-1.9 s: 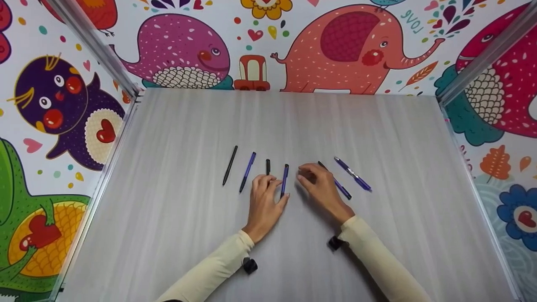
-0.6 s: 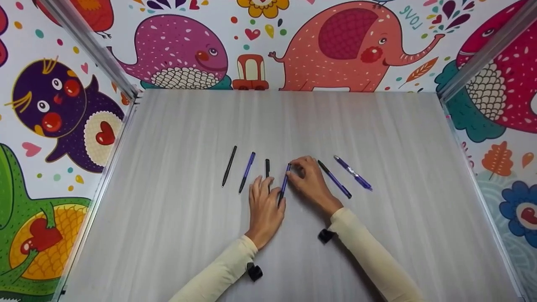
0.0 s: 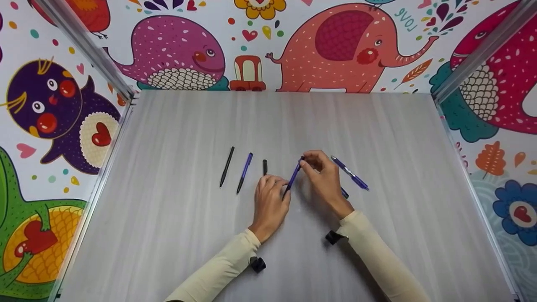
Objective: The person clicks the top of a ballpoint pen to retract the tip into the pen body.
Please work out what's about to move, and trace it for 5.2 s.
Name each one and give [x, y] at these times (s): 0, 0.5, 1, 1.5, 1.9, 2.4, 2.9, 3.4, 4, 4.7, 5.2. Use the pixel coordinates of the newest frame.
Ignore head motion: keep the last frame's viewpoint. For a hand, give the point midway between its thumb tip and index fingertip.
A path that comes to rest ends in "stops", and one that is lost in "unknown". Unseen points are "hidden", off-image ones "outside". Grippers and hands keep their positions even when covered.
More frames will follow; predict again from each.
purple pen with black grip: [293, 178] [303, 177] [307, 180] [309, 184] [310, 185] [311, 184] [311, 181] [306, 181] [307, 186] [310, 190] [311, 190]
left hand: [289, 191] [301, 191] [308, 195] [311, 198] [312, 199] [310, 199] [301, 196] [293, 186] [291, 184] [295, 181] [298, 180]
right hand: [301, 163] [305, 163] [306, 166] [307, 170] [309, 171] [319, 167] [328, 172] [331, 187] [326, 203] [325, 210] [325, 210]

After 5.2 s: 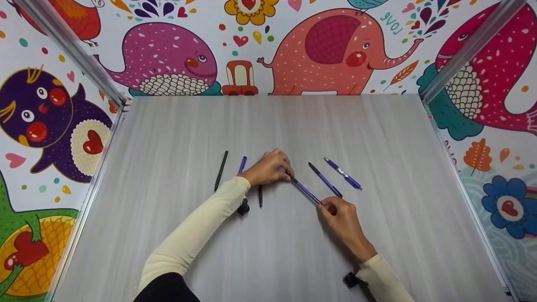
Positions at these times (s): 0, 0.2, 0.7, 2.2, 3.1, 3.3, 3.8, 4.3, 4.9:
black ballpoint pen: [260, 194] [260, 194] [260, 194] [260, 194] [260, 194] [260, 194] [260, 194] [260, 194] [262, 180]
left hand: [292, 182] [294, 182] [298, 179] [282, 171] [267, 192] [265, 195] stops
right hand: [319, 210] [320, 211] [323, 210] [307, 200] [279, 189] [275, 187] [270, 182] [266, 176] [258, 168]

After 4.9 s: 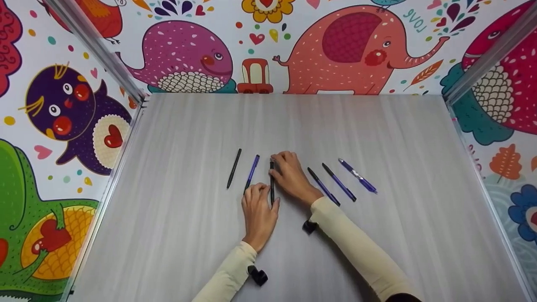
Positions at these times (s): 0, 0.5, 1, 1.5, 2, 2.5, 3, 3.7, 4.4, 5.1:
black ballpoint pen: [273, 183] [273, 185] [277, 183] [294, 177] [310, 172] [323, 168] [327, 164] [330, 162] [324, 171] [323, 173]
left hand: [275, 196] [273, 196] [276, 195] [290, 189] [302, 184] [312, 181] [318, 177] [324, 179] [324, 186] [323, 187]
right hand: [270, 167] [273, 170] [282, 168] [304, 166] [321, 165] [334, 164] [341, 160] [335, 154] [325, 157] [320, 160]

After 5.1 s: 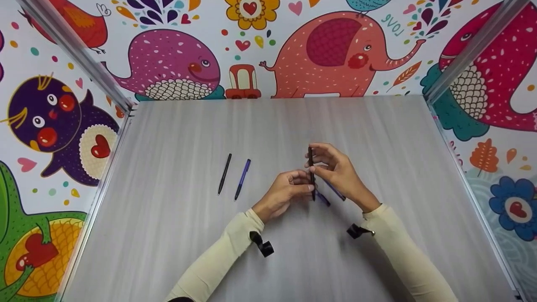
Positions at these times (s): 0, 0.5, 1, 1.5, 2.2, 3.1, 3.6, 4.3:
black ballpoint pen: [312, 174] [312, 175] [311, 172] [313, 172] [310, 172] [303, 182] [300, 187] [301, 192]
left hand: [313, 188] [313, 189] [312, 188] [308, 187] [297, 183] [290, 183] stops
right hand: [309, 161] [309, 162] [310, 160] [321, 157] [327, 170] [324, 196] [320, 206] [316, 214]

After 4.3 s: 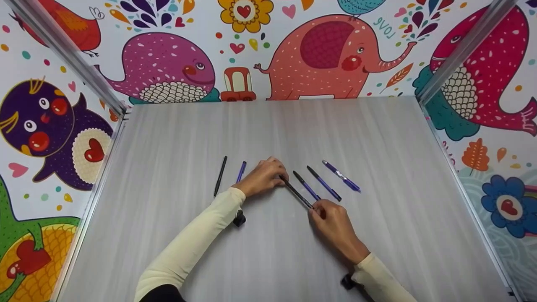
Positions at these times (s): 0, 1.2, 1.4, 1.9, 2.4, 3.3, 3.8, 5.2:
purple pen with black grip: [242, 172] [242, 172] [242, 172] [242, 172] [242, 172] [242, 172] [242, 172] [228, 177]
left hand: [286, 187] [287, 187] [286, 187] [286, 177] [278, 175] [256, 182] [245, 187] [236, 199]
right hand: [312, 215] [310, 217] [310, 217] [310, 213] [298, 200] [275, 185] [266, 183] [244, 170]

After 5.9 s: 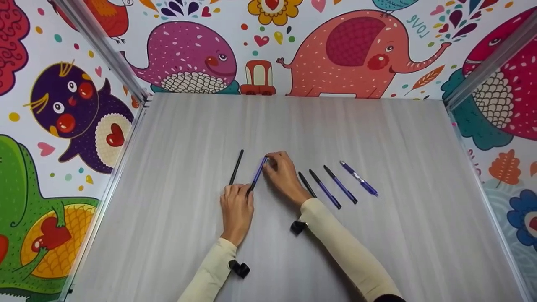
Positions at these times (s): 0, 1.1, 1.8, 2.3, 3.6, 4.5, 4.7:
purple pen with black grip: [257, 175] [303, 171] [328, 175] [333, 173] [332, 183] stops
left hand: [252, 192] [287, 185] [311, 189] [322, 191] [325, 199] [323, 200] [319, 199]
right hand: [265, 164] [312, 161] [335, 163] [329, 161] [323, 168] [320, 168] [326, 164]

